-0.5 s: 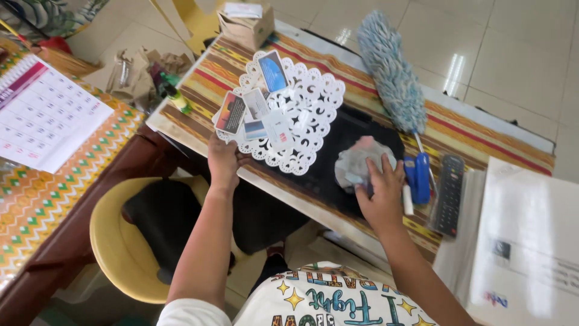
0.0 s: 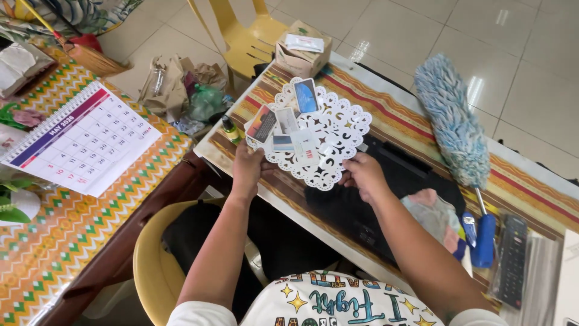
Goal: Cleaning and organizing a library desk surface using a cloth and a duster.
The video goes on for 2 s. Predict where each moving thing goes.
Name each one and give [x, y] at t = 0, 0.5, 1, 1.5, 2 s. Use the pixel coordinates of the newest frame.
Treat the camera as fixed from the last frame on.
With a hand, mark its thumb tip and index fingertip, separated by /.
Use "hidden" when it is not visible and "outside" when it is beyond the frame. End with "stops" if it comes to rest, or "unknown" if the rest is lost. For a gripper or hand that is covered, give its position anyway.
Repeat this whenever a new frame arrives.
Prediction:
white lace doily with cards: [309, 132] [293, 119] [288, 105] [279, 97] [279, 97]
small yellow-green bottle with black cap: [231, 130] [229, 125] [234, 134] [364, 173] [532, 221]
grey and pink cloth: [432, 217] [432, 217] [432, 217] [432, 217] [445, 218]
left hand: [259, 149]/[254, 136] [241, 134]/[224, 115] [248, 141]/[237, 133] [353, 186]/[351, 161] [447, 258]/[458, 216]
right hand: [344, 161]/[341, 161] [332, 144]/[330, 144] [316, 131]/[316, 131] [358, 191]/[368, 166] [504, 220]/[515, 211]

